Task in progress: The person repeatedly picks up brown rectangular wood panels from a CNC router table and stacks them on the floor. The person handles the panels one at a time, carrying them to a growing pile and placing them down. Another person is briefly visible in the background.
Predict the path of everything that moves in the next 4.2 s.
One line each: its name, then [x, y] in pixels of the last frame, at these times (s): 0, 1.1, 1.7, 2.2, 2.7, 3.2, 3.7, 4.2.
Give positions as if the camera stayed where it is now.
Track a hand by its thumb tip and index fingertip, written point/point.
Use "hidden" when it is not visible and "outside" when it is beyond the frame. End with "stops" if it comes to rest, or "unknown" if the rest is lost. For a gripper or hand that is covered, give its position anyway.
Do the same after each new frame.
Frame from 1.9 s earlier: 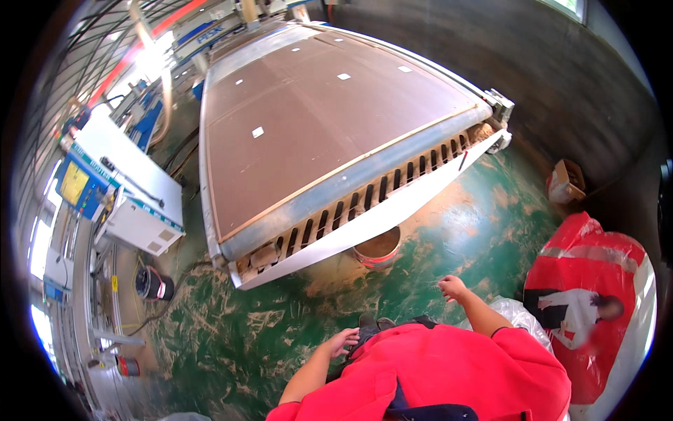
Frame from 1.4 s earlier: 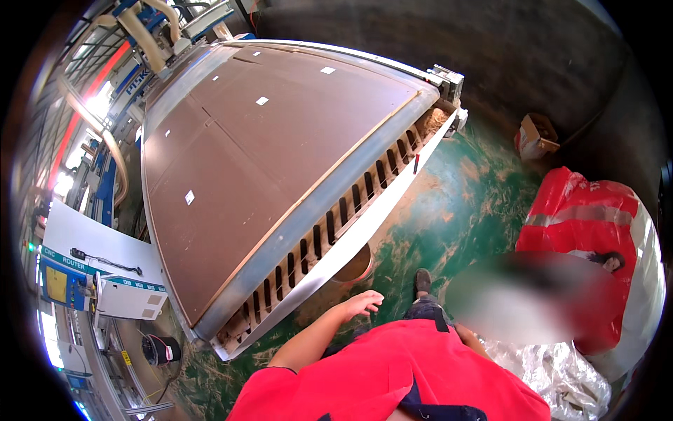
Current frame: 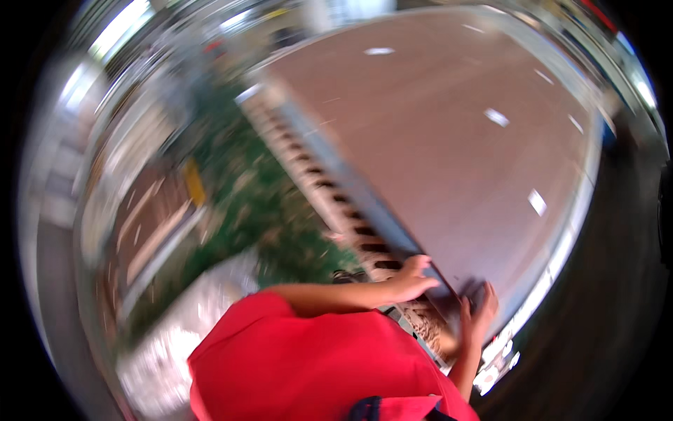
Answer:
long narrow brown wood panel with white label: [531, 210] [531, 210] [536, 218] [539, 227] [522, 250] [513, 258] [519, 259] [523, 248]
left hand: [436, 282]/[428, 258] [434, 276]/[424, 253] [435, 295]/[434, 270] [447, 297]/[447, 279] [412, 307]/[408, 298] [403, 316]/[405, 311] [414, 322]/[409, 317] [429, 328]/[420, 319]
right hand: [466, 301]/[487, 283] [465, 312]/[495, 294] [469, 319]/[498, 304] [475, 325]/[503, 313] [446, 350]/[467, 340] [437, 352]/[451, 343] [433, 347]/[439, 340] [426, 331]/[430, 323]

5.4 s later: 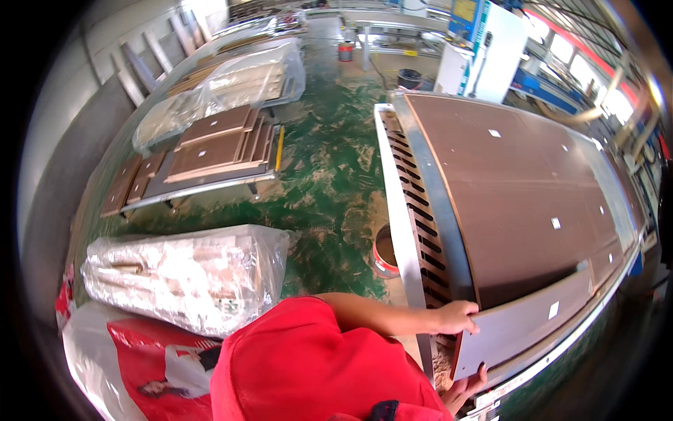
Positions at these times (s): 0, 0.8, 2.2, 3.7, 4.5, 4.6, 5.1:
long narrow brown wood panel with white label: [536, 320] [520, 266] [517, 249] stops
left hand: [476, 331]/[473, 324] [432, 290]/[437, 287] [520, 391]/[527, 379] [602, 292]/[595, 286] [593, 263]/[584, 263] [592, 263]/[583, 263] [591, 258]/[578, 266]
right hand: [481, 368]/[485, 351] [463, 332]/[480, 312] outside [617, 340]/[617, 335] [617, 253]/[617, 250] [617, 251]/[617, 249] [619, 248]/[619, 243]

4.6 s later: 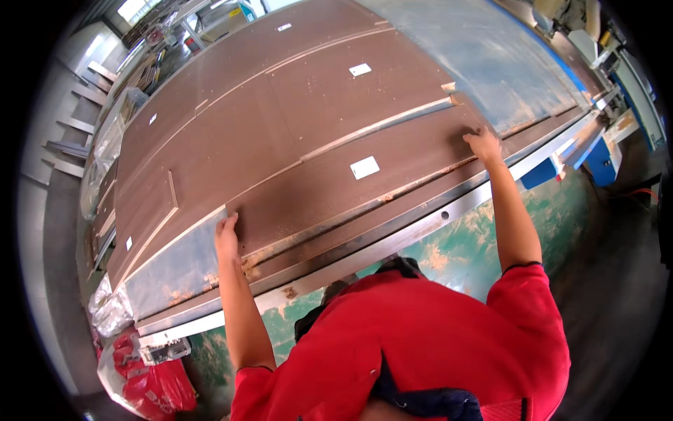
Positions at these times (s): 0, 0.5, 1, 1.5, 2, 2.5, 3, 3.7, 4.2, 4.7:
long narrow brown wood panel with white label: [353, 174] [359, 180] [360, 174] [352, 169] [335, 174] [325, 174] [191, 238] [126, 357] [114, 369] [105, 334]
left hand: [234, 216]/[233, 215] [201, 216]/[207, 227] [194, 209]/[203, 209] [180, 220]/[187, 215] [181, 233]/[192, 228] [246, 363]/[251, 360] [339, 399]/[344, 398] [179, 418]/[181, 414] [122, 384]/[119, 378] [100, 331]/[106, 326]
right hand: [465, 137]/[477, 129] [458, 129]/[465, 115] [446, 122]/[446, 109] [439, 119]/[443, 104] [402, 150]/[385, 118] [374, 148]/[376, 132] [204, 216]/[198, 211] [118, 361]/[112, 359] [109, 369]/[103, 365] [96, 329]/[93, 325]

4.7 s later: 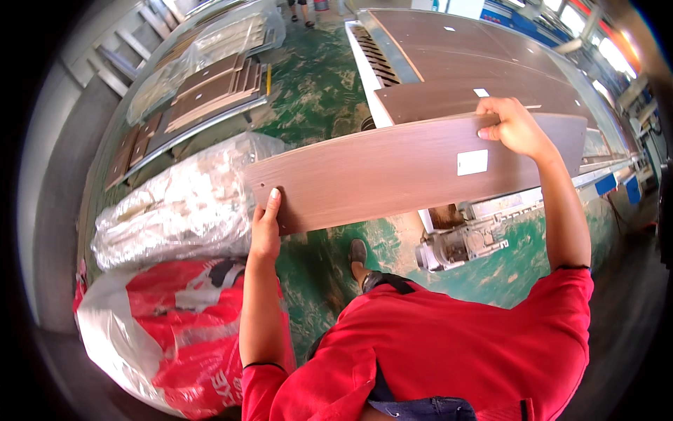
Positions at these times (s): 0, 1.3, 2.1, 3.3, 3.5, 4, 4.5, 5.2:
long narrow brown wood panel with white label: [470, 101] [470, 101] [470, 101] hidden hidden [257, 25] [274, 7] outside
long narrow brown wood panel with white label: [440, 168] [445, 89] [472, 95] [316, 28] [285, 32] [255, 30] [266, 9] outside
left hand: [273, 193]/[280, 194] [363, 106]/[372, 118] [387, 107]/[396, 116] [238, 81]/[247, 81] [225, 87]/[231, 88] [226, 65]/[228, 71] [233, 32]/[236, 35] outside
right hand: [483, 135]/[486, 121] [464, 70]/[468, 65] [491, 112]/[505, 120] [318, 22]/[328, 19] [288, 26]/[292, 21] [262, 23]/[263, 24] [274, 5]/[277, 4] outside

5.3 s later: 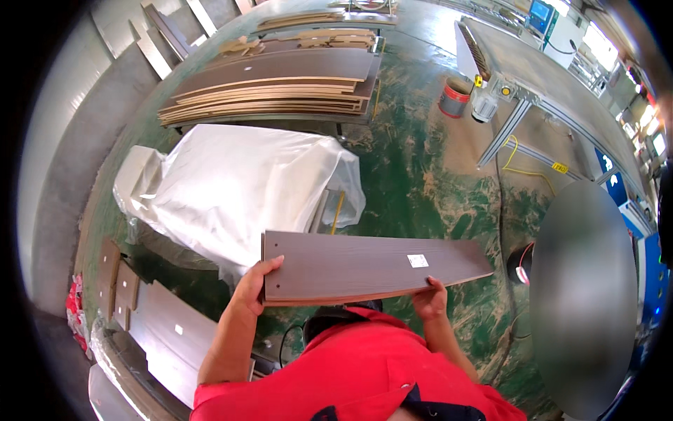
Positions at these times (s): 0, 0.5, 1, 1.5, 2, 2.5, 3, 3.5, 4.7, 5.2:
long narrow brown wood panel with white label: [400, 292] [413, 129] hidden hidden hidden hidden hidden hidden [232, 48] [225, 62]
long narrow brown wood panel with white label: [394, 265] [407, 129] [396, 51] [398, 28] [381, 19] [348, 1] [309, 6] outside [231, 48] [225, 61]
left hand: [277, 257]/[286, 260] [356, 75]/[348, 84] [363, 22]/[356, 28] [363, 16]/[361, 21] [371, 11]/[367, 15] [345, 1]/[340, 5] [304, 14]/[303, 21] [259, 27]/[262, 29] [225, 44]/[228, 49] [218, 56]/[221, 62]
right hand: [429, 276]/[426, 268] [432, 143]/[426, 140] [416, 56]/[411, 55] [412, 24]/[409, 24] [391, 13]/[388, 15] outside outside outside [226, 38]/[230, 39] [221, 52]/[225, 53]

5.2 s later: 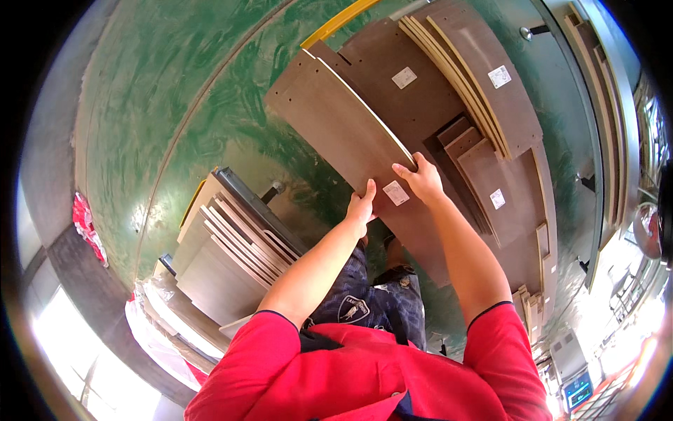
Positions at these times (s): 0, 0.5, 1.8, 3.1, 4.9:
long narrow brown wood panel with white label: [386, 145] [408, 167] [408, 167] hidden hidden
long narrow brown wood panel with white label: [383, 179] [384, 174] [383, 180] [435, 254] hidden
left hand: [372, 178]/[366, 189] [332, 184]/[336, 198] [348, 171]/[369, 173] [475, 260]/[469, 249] [523, 356]/[521, 351]
right hand: [395, 167]/[412, 160] [441, 240]/[462, 228] [456, 246]/[460, 246] [393, 349]/[392, 340] [462, 401]/[460, 398]

